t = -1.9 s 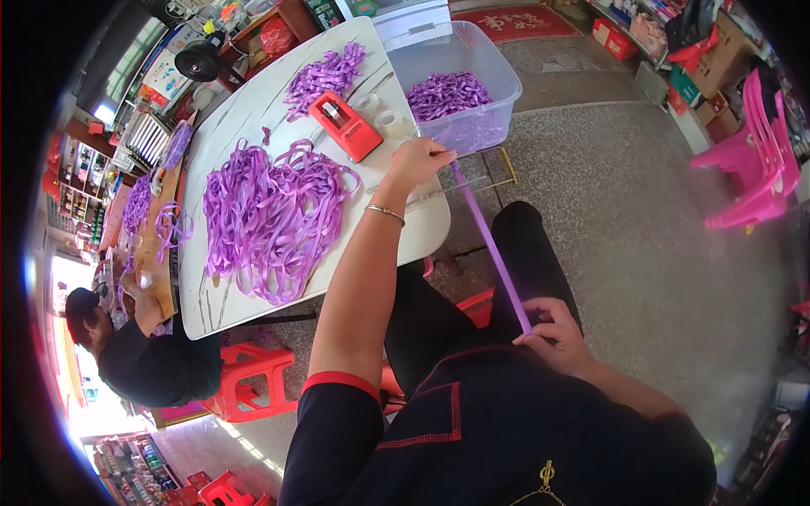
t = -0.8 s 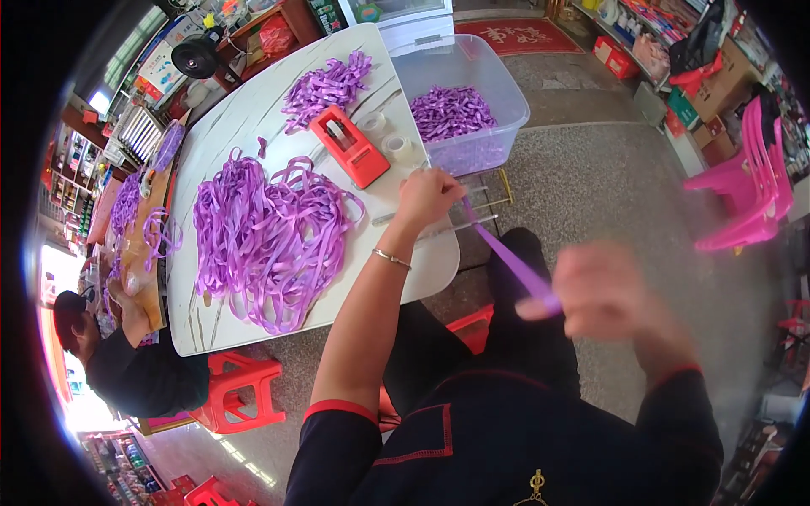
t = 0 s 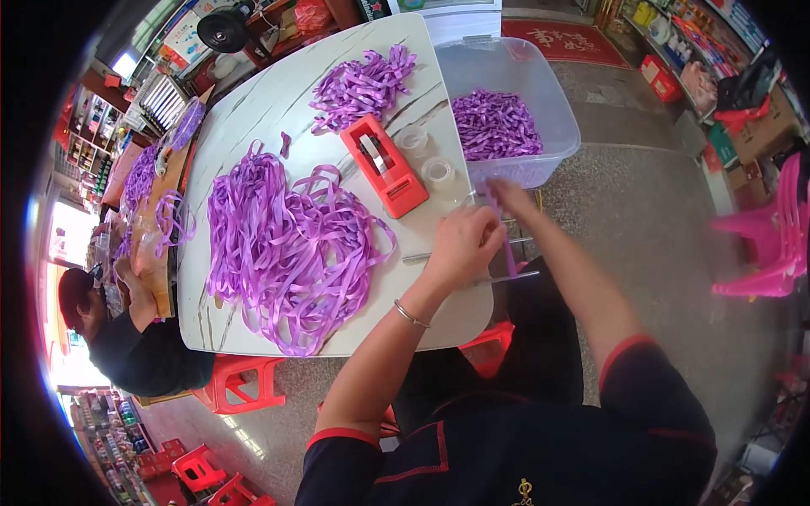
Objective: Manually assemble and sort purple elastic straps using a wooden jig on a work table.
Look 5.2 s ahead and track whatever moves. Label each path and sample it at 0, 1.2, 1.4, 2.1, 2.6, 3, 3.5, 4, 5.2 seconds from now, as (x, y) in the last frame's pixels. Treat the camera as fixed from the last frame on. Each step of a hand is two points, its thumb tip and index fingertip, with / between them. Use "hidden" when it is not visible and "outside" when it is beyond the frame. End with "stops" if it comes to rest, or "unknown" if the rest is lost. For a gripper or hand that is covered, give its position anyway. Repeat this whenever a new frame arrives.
purple elastic strap: (508, 247) (503, 234) (502, 236) (500, 236) (502, 257) (503, 259) (505, 258) (507, 265) hidden
left hand: (504, 229)/(493, 229) (484, 215)/(476, 226) (489, 218)/(485, 225) (486, 214)/(482, 220) (499, 236)/(492, 231) (497, 238)/(489, 232) (491, 295)/(512, 285) (495, 309)/(513, 281) (497, 314)/(519, 277)
right hand: (490, 180)/(486, 187) (506, 189)/(488, 194) (498, 195)/(486, 203) (493, 195)/(482, 195) (505, 266)/(499, 269) (507, 275)/(505, 275) (508, 280)/(505, 279) (475, 183)/(470, 192) (422, 196)/(431, 189)

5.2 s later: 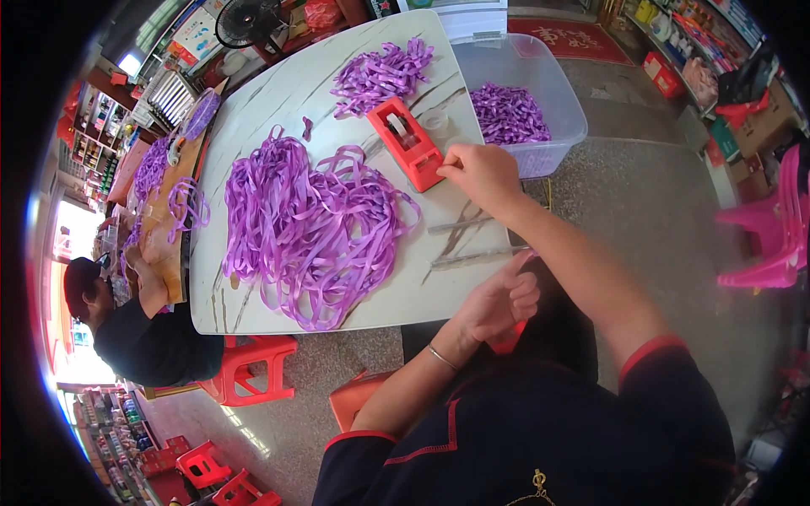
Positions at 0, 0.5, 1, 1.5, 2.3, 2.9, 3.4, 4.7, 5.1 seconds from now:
right hand: (446, 172)/(454, 166) (531, 231)/(540, 230) (529, 230)/(535, 219) (542, 226)/(564, 220) (517, 234)/(506, 234) (541, 216)/(534, 228) (534, 226)/(528, 232) (507, 244)/(538, 233) (512, 243)/(538, 225)

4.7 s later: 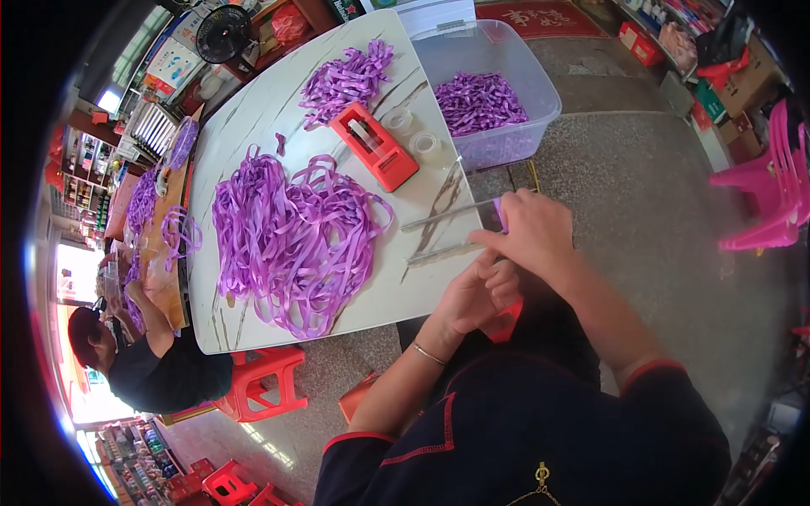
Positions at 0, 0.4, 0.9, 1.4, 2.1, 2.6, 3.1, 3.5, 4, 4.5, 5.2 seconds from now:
purple elastic strap: (501, 214) (499, 212) (497, 205) (506, 221) (504, 222) (505, 225) (544, 249) (485, 245) (459, 241) hidden hidden
left hand: (494, 267)/(510, 241) (496, 268)/(511, 241) (497, 269)/(513, 231) (495, 268)/(512, 234) (495, 270)/(513, 235) (491, 262)/(514, 235) (534, 257)/(541, 221) (461, 253)/(460, 239) (435, 255)/(433, 241) (302, 120)/(292, 107) (297, 182)/(295, 180)
right hand: (482, 233)/(514, 218) (489, 231)/(513, 210) (501, 212)/(513, 208) (507, 211)/(516, 215) (501, 216)/(497, 221) (501, 205)/(489, 216) (546, 247)/(517, 222) (486, 267)/(472, 243) (470, 250)/(457, 223) (455, 278)/(449, 268) (455, 273)/(451, 265)

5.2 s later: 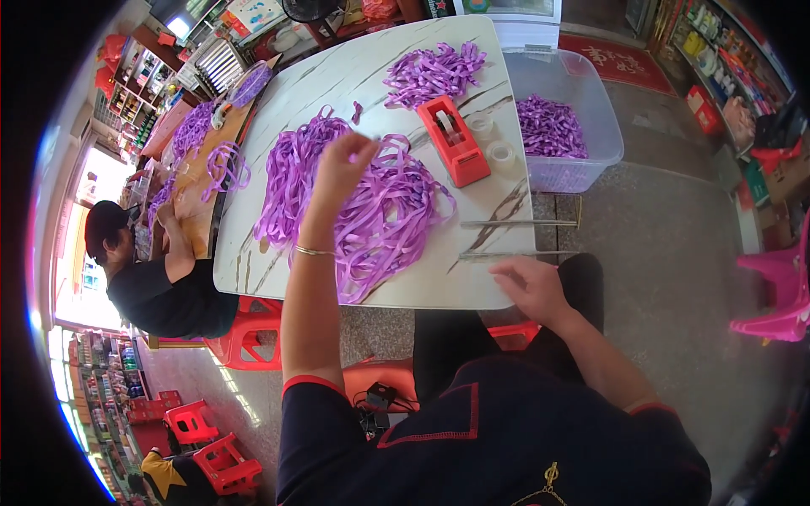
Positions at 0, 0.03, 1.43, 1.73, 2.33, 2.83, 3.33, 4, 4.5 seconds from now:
purple elastic strap: hidden hidden (575, 257) (580, 277) (562, 293) (556, 304) (567, 220) (553, 255) (555, 312)
left hand: (375, 151)/(373, 149) (370, 137)/(371, 137) (577, 191)/(587, 201) (546, 221)/(548, 234) (543, 298)/(537, 300) (551, 292)/(554, 287) (539, 213)/(541, 207) (554, 220)/(542, 214) (550, 213)/(541, 210)
right hand: (501, 278)/(499, 270) (501, 279)/(498, 270) (562, 320)/(553, 315) (604, 312)/(603, 305) (608, 290)/(609, 271) (572, 300)/(568, 314) (566, 234)/(555, 238) (555, 283)/(546, 283) (551, 403)/(547, 401)

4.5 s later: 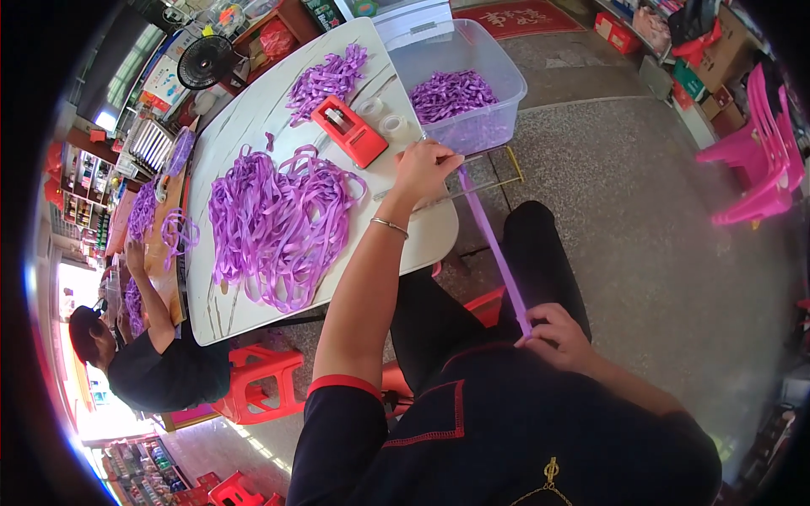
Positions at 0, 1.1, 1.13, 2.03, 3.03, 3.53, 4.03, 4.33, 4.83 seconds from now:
purple elastic strap: (495, 250) (507, 235) (504, 225) (473, 198) (468, 171) (472, 188) (467, 181) stops
left hand: (459, 162)/(451, 163) (459, 163)/(451, 164) (459, 163)/(451, 164) (460, 168)/(456, 166) (453, 161)/(450, 161) (463, 168)/(458, 168) (459, 186)/(465, 183) (456, 211)/(479, 211) (460, 217)/(469, 197)
right hand: (528, 343)/(524, 343) (549, 322)/(531, 299) (547, 295)/(529, 272) (472, 195)/(465, 203) (457, 135)/(452, 148) (478, 206)/(477, 209) (473, 203)/(472, 205) (473, 203)/(472, 210) (462, 146)/(470, 165)

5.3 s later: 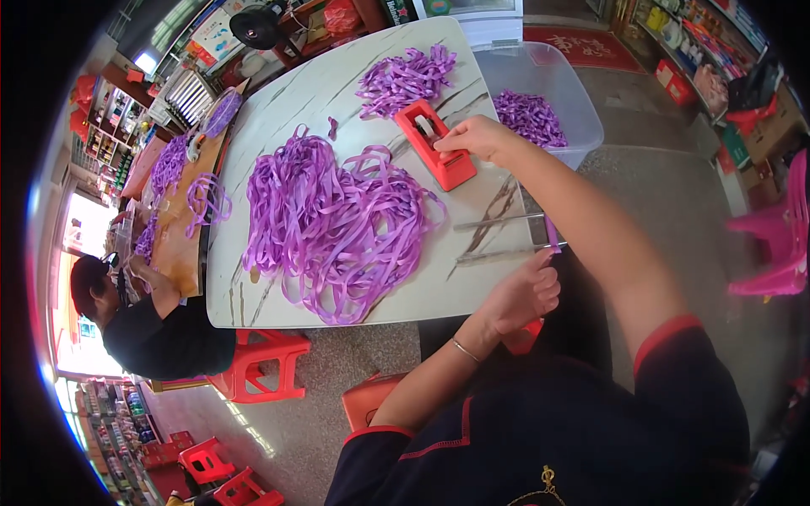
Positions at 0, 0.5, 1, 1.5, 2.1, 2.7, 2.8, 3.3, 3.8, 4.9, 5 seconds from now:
right hand: (432, 145)/(437, 150) (460, 185)/(463, 190) (499, 168)/(506, 168) (547, 231)/(556, 232) (551, 231)/(568, 222) (544, 230)/(535, 228) (537, 230)/(528, 223) (525, 234)/(516, 234) (548, 227)/(545, 233) (558, 226)/(554, 231) (559, 228)/(553, 233)

